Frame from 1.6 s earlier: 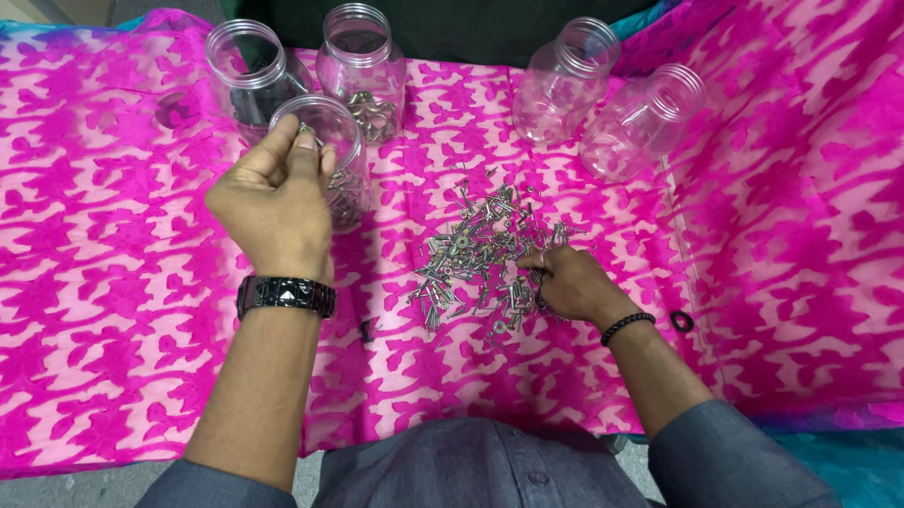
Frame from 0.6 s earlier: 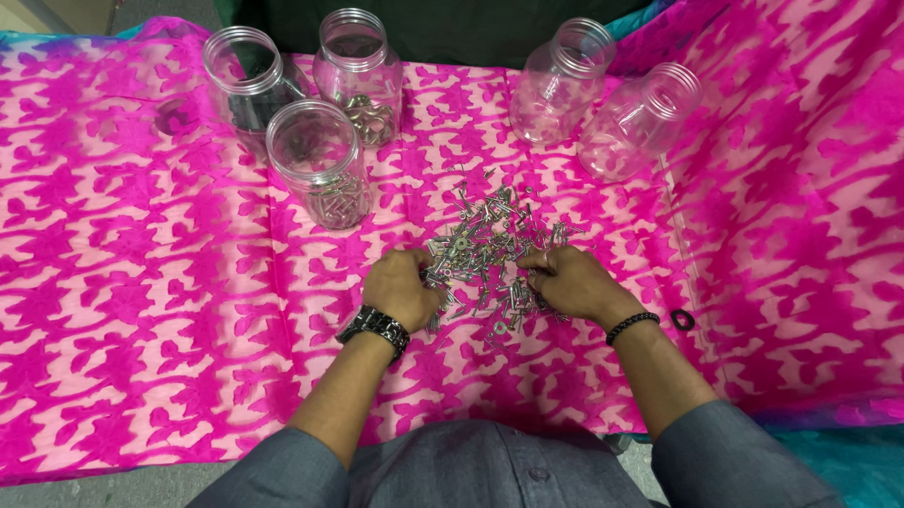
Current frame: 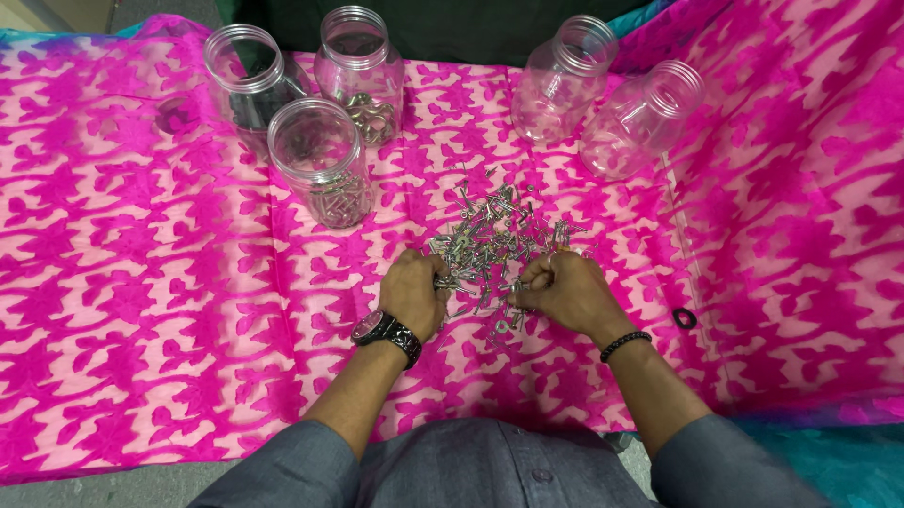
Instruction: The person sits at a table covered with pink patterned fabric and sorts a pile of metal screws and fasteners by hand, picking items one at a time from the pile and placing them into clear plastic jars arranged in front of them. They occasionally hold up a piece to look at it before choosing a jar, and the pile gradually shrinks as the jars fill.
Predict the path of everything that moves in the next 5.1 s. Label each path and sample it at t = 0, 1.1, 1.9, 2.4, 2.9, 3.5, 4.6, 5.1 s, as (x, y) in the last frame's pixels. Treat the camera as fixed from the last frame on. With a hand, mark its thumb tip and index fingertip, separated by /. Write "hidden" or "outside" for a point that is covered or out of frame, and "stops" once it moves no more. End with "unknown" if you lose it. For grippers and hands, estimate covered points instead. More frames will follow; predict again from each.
small metal screw: hidden hidden (491, 244) (451, 230) (347, 152) hidden hidden hidden
left hand: (439, 292)/(441, 273) (474, 284)/(472, 267) (488, 250)/(488, 233) (458, 222)/(461, 202) (361, 152)/(348, 135) (291, 129)/(270, 105) (263, 121)/(249, 102) (403, 231)/(404, 211)
right hand: (518, 303)/(532, 290) (507, 268)/(504, 256) (505, 252)/(502, 230) (522, 243)/(516, 243) (541, 248)/(537, 245) (542, 250)/(537, 247) (532, 251)/(526, 247) (487, 300)/(487, 246)

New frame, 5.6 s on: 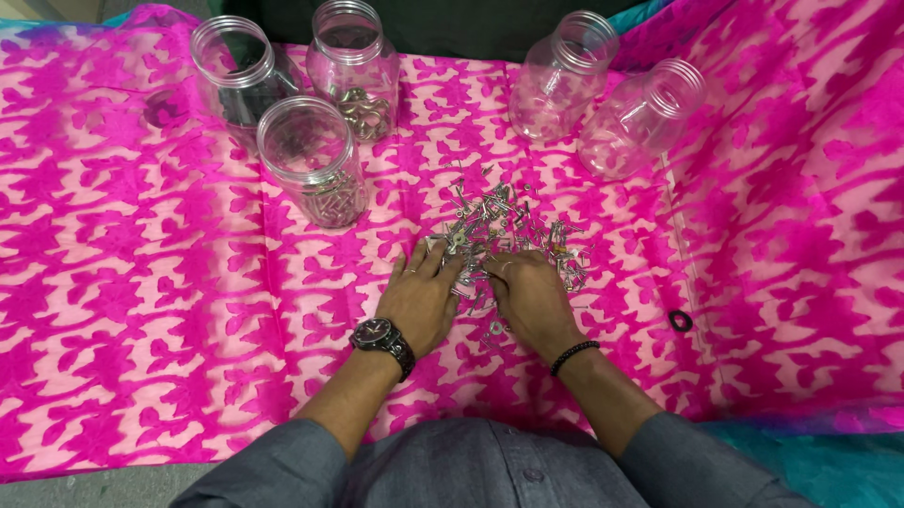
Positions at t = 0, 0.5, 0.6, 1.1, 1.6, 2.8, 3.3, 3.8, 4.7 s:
small metal screw: hidden hidden hidden hidden hidden (471, 238) (481, 227) (470, 218) (433, 215)
left hand: (452, 293)/(458, 255) (443, 286)/(454, 271) (445, 286)/(455, 268) (452, 284)/(469, 274) (450, 282)/(463, 270) (475, 246)/(471, 231) (480, 233)/(481, 221) (475, 224)/(461, 219) (431, 208)/(443, 223)
right hand: (498, 279)/(485, 265) (494, 279)/(490, 270) (494, 281)/(487, 268) (481, 288)/(479, 278) (481, 281)/(485, 276) (485, 260)/(477, 251) (489, 242)/(479, 231) (497, 258)/(497, 251) (490, 295)/(497, 261)

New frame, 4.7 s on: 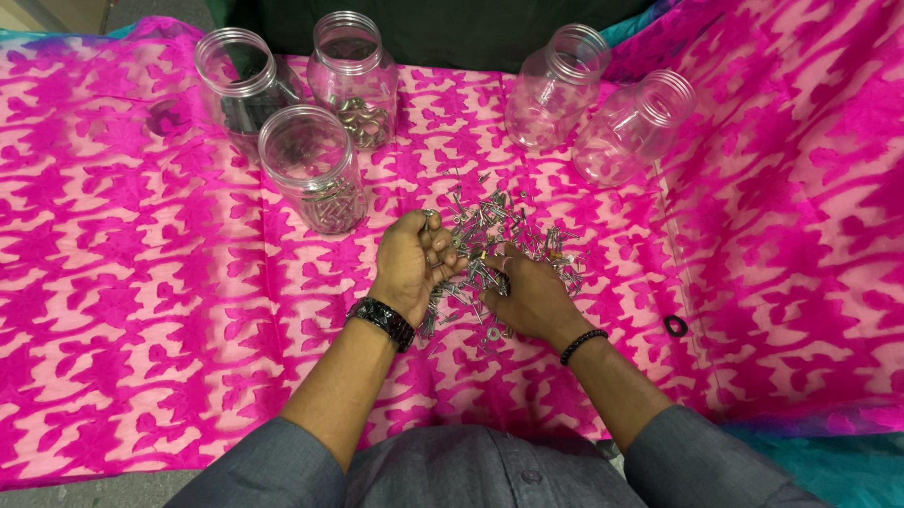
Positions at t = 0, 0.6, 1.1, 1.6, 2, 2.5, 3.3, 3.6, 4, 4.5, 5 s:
small metal screw: (427, 219) (433, 202) (440, 185) (406, 132) (316, 112) (305, 142) hidden hidden hidden hidden hidden
left hand: (425, 212)/(436, 226) (432, 192)/(437, 234) (450, 186)/(445, 176) (410, 142)/(415, 149) (315, 121)/(307, 106) (306, 154)/(299, 139) (431, 259)/(431, 243) (427, 290)/(442, 273) (438, 288)/(441, 273) (428, 275)/(433, 259) (452, 275)/(434, 269)

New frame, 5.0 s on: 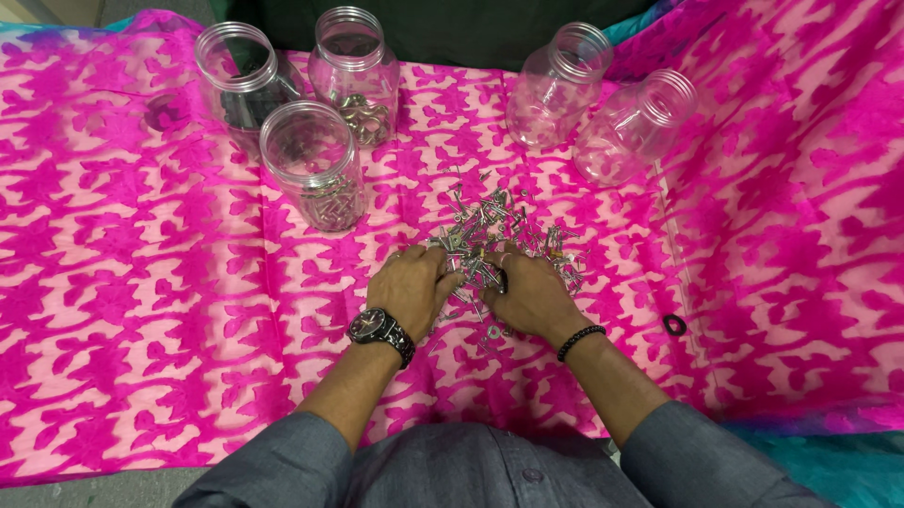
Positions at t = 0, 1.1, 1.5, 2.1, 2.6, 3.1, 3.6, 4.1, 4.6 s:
silver hex-head bolt: hidden (446, 231) (452, 169) (454, 170) (417, 148) (328, 128) hidden hidden hidden
left hand: (455, 274)/(437, 269) (461, 236)/(457, 227) (479, 160)/(476, 141) (476, 176)/(475, 156) (432, 152)/(420, 149) (342, 138)/(330, 131) (316, 141)/(302, 122) (397, 210)/(396, 194) (440, 330)/(438, 271)

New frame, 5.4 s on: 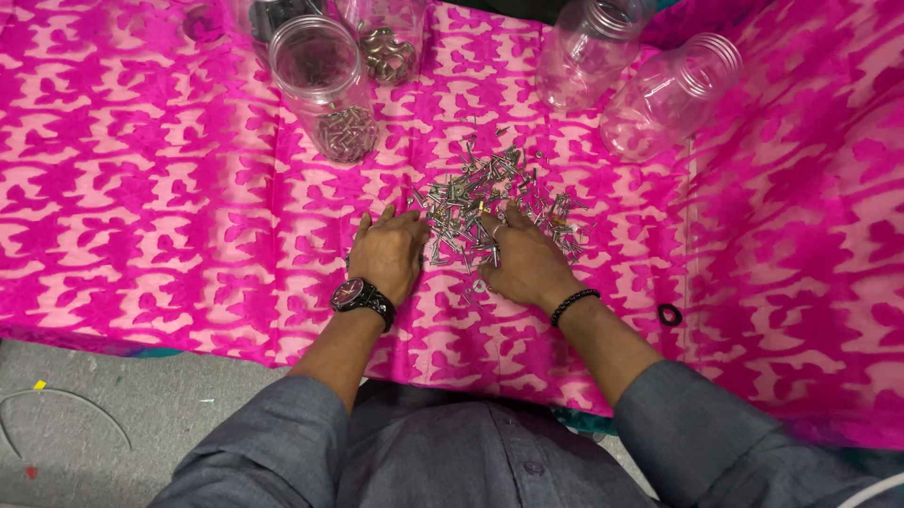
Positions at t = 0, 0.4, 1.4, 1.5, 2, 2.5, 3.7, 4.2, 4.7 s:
left hand: (422, 233)/(426, 231) (421, 219)/(420, 200) (421, 252)/(430, 199) (425, 254)/(434, 201) (426, 250)/(435, 200) (422, 239)/(430, 199) (435, 227)/(435, 196) (446, 213)/(446, 186) (528, 201)/(518, 177)
right hand: (482, 272)/(486, 214) (508, 245)/(512, 228) (548, 249)/(555, 239) (550, 254)/(557, 244) (550, 251)/(555, 242) (544, 253)/(547, 242) (555, 245)/(541, 235) (552, 231)/(544, 218) (522, 197)/(530, 175)

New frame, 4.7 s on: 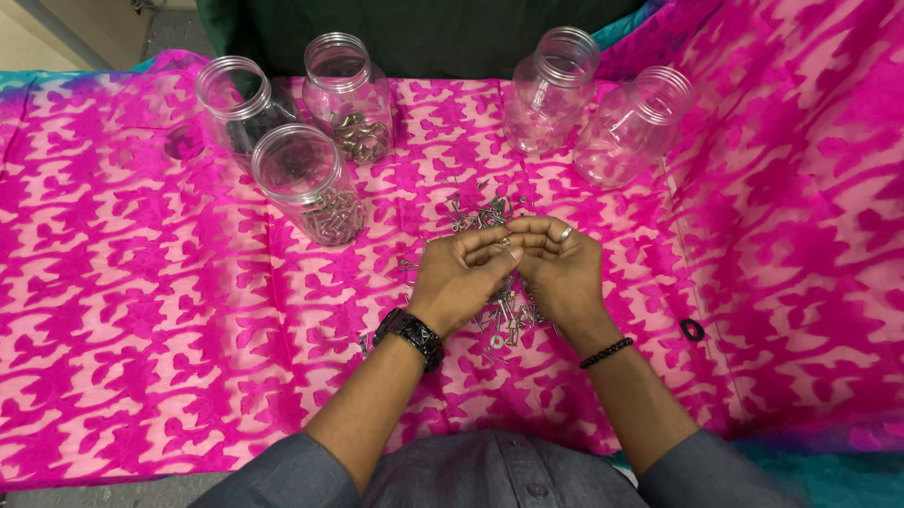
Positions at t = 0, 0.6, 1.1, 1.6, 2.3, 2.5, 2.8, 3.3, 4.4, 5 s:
small metal screw: (506, 244) (497, 227) (489, 220) (466, 226) (436, 239) (434, 246) (431, 235) (297, 178) hidden hidden
left hand: (515, 254)/(503, 231) (497, 233)/(500, 220) (481, 233)/(489, 225) (449, 210)/(463, 254) (433, 233)/(437, 279) (434, 244)/(443, 279) (418, 228)/(434, 267) (298, 179)/(288, 168) (465, 302)/(473, 270) (459, 301)/(446, 257)
right hand: (509, 249)/(513, 227) (512, 225)/(509, 208) (501, 230)/(493, 209) (482, 231)/(473, 212) (451, 249)/(439, 236) (449, 252)/(439, 244) (455, 243)/(447, 235) (502, 250)/(500, 241) (499, 293)/(504, 276) (487, 288)/(479, 270)

